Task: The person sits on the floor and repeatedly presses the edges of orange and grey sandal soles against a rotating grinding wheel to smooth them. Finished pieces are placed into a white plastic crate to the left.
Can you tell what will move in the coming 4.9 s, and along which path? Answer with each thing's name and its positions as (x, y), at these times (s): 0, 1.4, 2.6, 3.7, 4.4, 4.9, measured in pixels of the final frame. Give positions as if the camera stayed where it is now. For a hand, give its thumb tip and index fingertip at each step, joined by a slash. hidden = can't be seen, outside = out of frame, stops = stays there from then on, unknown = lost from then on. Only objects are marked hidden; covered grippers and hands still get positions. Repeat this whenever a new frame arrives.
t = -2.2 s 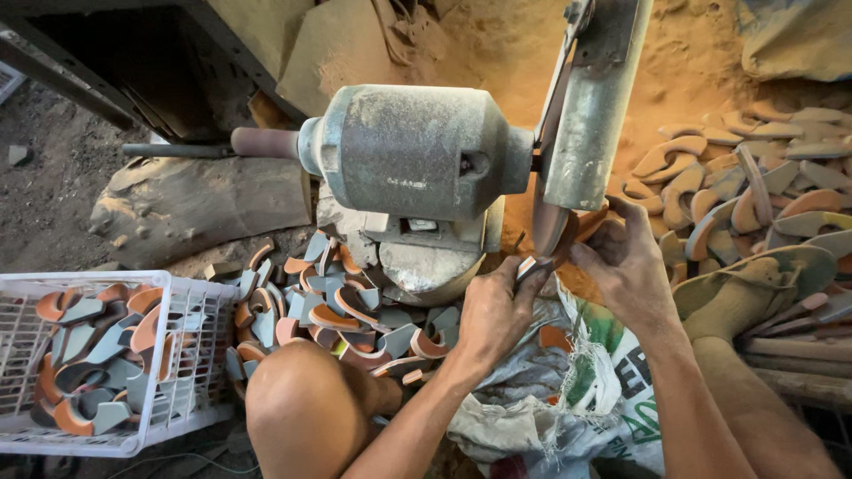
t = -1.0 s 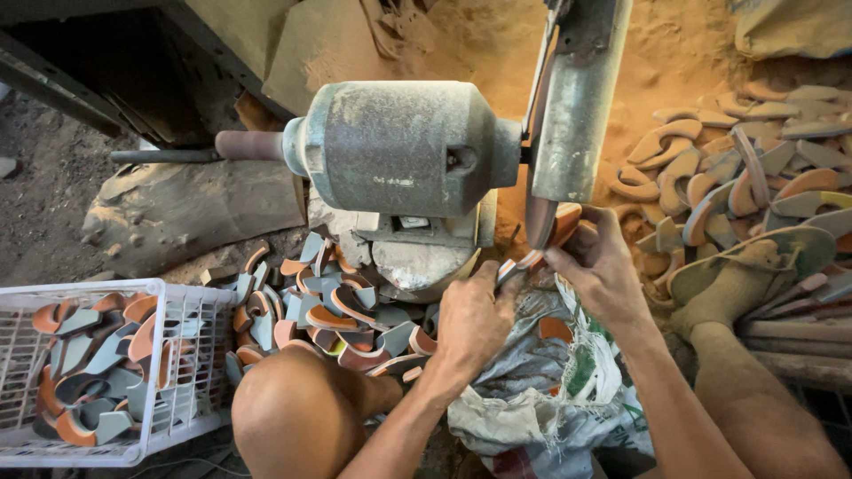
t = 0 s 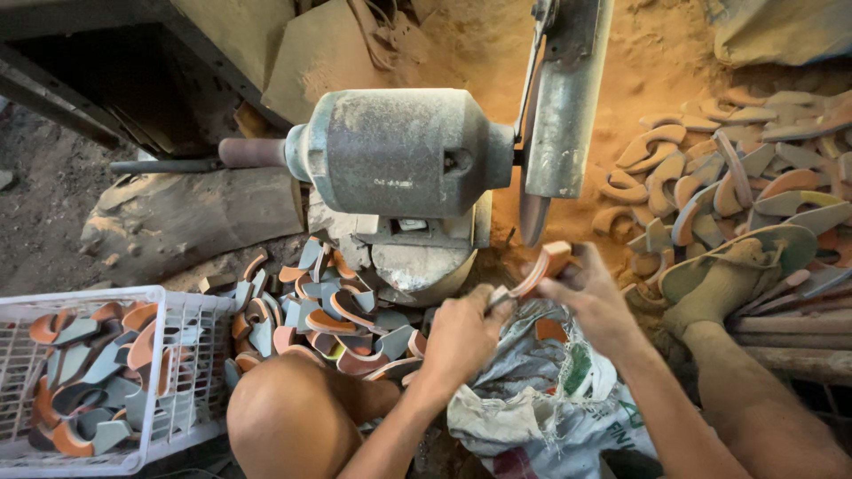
orange and grey sandal sole: (532, 275) (495, 251) (500, 268) (443, 388) stops
orange and grey sandal sole: (550, 330) (550, 330) (550, 330) (550, 330) (546, 310) (544, 294)
left hand: (508, 303)/(494, 301) (505, 261)/(507, 263) (485, 265)/(487, 270) (510, 344)/(508, 344) (541, 362)/(548, 332) (541, 299)/(534, 288)
right hand: (545, 283)/(552, 252) (539, 248)/(555, 196) (518, 282)/(553, 242) (585, 282)/(597, 260) (596, 275)/(607, 253) (550, 300)/(544, 274)

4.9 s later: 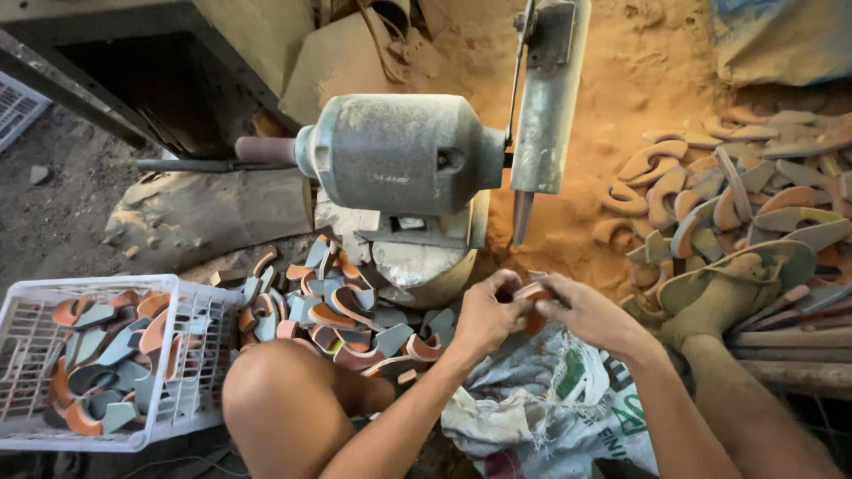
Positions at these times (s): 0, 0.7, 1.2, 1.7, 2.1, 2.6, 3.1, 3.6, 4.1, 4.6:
orange and grey sandal sole: (532, 298) (564, 280) (564, 269) (561, 269) (558, 274) (555, 269) (555, 266) (551, 272) (544, 269) (540, 259)
left hand: (530, 303)/(524, 293) (591, 324)/(607, 327) (587, 300)/(600, 299) (584, 305)/(599, 307) (571, 318)/(551, 296) (590, 294)/(569, 265) (595, 296)/(580, 266) (584, 314)/(581, 312) (566, 316)/(565, 317) (553, 300)/(557, 314)
right hand: (538, 303)/(534, 279) (548, 253)/(536, 246) (536, 228)/(526, 225) (532, 234)/(524, 234) (573, 244)/(567, 237) (557, 255)/(542, 241) (554, 247)/(541, 238) (552, 250)/(540, 235) (549, 253)/(544, 229) (548, 239)/(548, 217)

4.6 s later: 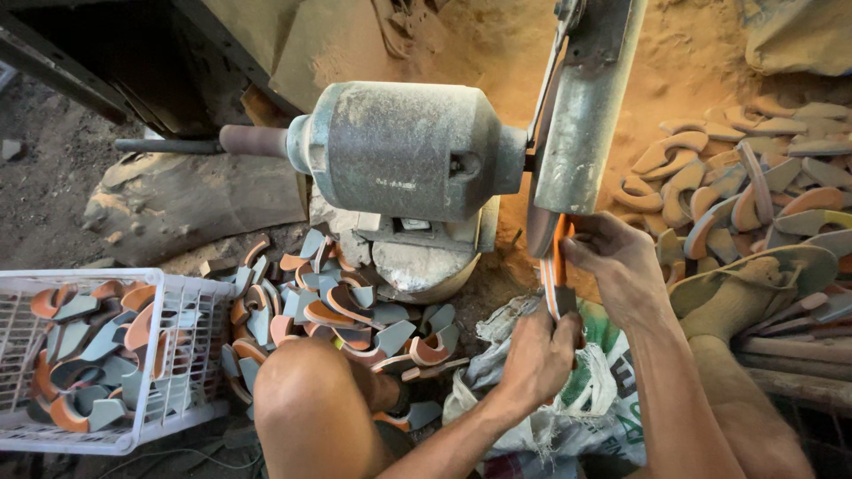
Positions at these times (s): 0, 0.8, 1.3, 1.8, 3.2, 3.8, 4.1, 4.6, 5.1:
orange and grey sandal sole: (556, 269) (554, 257) (560, 283) (593, 269) (585, 227) (563, 254) (559, 266) (565, 271) (590, 304)
left hand: (570, 315)/(573, 329) (560, 292)/(555, 312) (504, 306)/(509, 284) (566, 329)/(556, 293) (570, 258)/(578, 266) (574, 273)/(585, 272) (575, 285)/(585, 284) (591, 313)/(591, 306) (538, 326)/(550, 284)
right hand: (566, 248)/(566, 223) (568, 221)/(569, 207) (595, 311)/(559, 281) (614, 276)/(596, 268) (597, 212)/(592, 215) (571, 226)/(566, 223) (561, 239)/(559, 244) (559, 268)/(566, 266) (614, 254)/(584, 299)

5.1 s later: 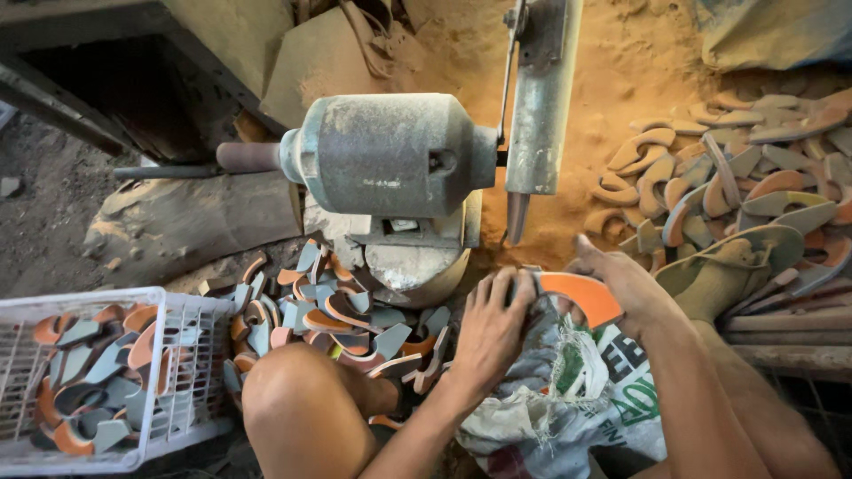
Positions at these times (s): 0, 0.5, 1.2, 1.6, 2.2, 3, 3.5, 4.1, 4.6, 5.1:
orange and grey sandal sole: (566, 289) (536, 246) (529, 241) (529, 241) (520, 250) (511, 262) (521, 267) (527, 251) (521, 252) (516, 255)
left hand: (519, 312)/(526, 272) (518, 276)/(506, 274) (512, 264)/(503, 260) (511, 264)/(499, 260) (499, 276)/(485, 274) (490, 285)/(476, 279) (492, 307)/(490, 295) (502, 264)/(500, 261) (498, 260)/(496, 259) (487, 260)/(490, 257)
right hand: (585, 242)/(562, 286) (553, 249)/(561, 209) (541, 236)/(554, 196) (542, 237)/(554, 198) (528, 245)/(539, 211) (520, 264)/(527, 234) (533, 279)/(537, 247) (543, 248)/(558, 198) (537, 244)/(547, 193) (529, 252)/(548, 198)

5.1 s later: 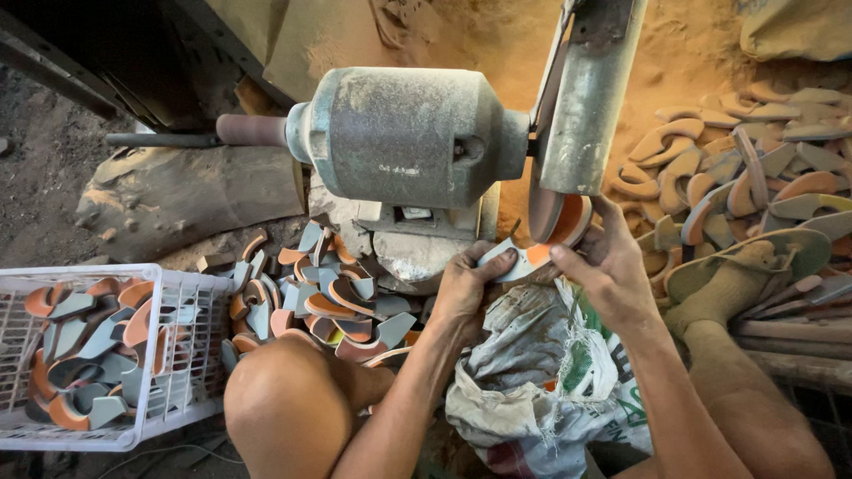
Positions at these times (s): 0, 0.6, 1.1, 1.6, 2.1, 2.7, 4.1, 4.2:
orange and grey sandal sole: (542, 251) (537, 259) (527, 276) (510, 280) (517, 287) (536, 267) hidden hidden
left hand: (510, 255)/(512, 251) (497, 256)/(500, 257) (492, 265)/(492, 269) (435, 244)/(462, 253) (483, 271)/(488, 267) (513, 270)/(517, 258) (536, 418)/(549, 402) (534, 419)/(545, 404)
right hand: (558, 249)/(581, 191) (543, 265)/(576, 214) (536, 285)/(575, 240) (542, 303)/(526, 290) (569, 277)/(563, 257) (576, 259)/(582, 224) (575, 286)/(590, 263) (574, 286)/(589, 263)

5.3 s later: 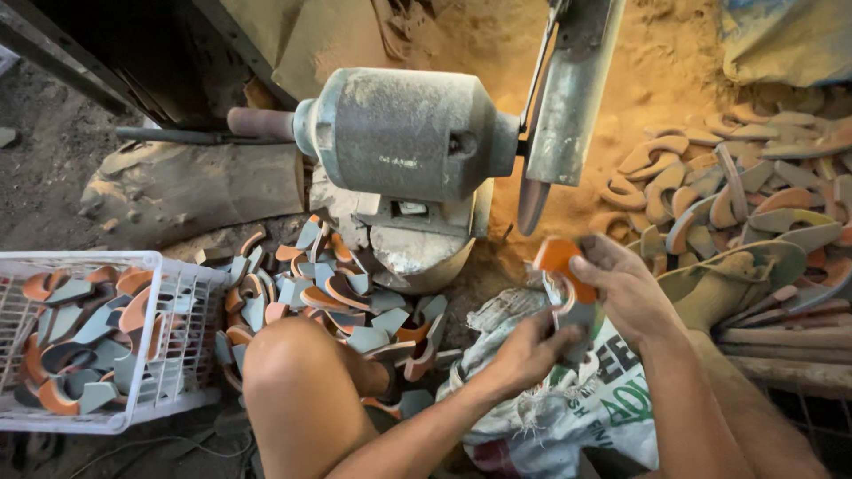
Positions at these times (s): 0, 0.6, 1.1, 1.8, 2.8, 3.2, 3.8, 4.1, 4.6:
orange and grey sandal sole: (572, 290) (587, 254) (585, 258) (567, 260) (571, 252) (568, 257) (554, 256) (553, 250) (552, 241)
left hand: (578, 331)/(581, 323) (598, 286)/(605, 288) (595, 287)/(604, 293) (573, 299)/(560, 278) (610, 289)/(597, 260) (602, 308)/(590, 315) (571, 305)/(567, 306) (565, 299)/(560, 298) (559, 280)/(552, 286)
right hand: (575, 262)/(564, 246) (562, 215)/(551, 207) (556, 212)/(544, 209) (571, 258)/(569, 229) (572, 232)/(557, 216) (571, 236)/(559, 217) (564, 235)/(561, 214) (564, 228)/(563, 207) (566, 210)/(567, 192)

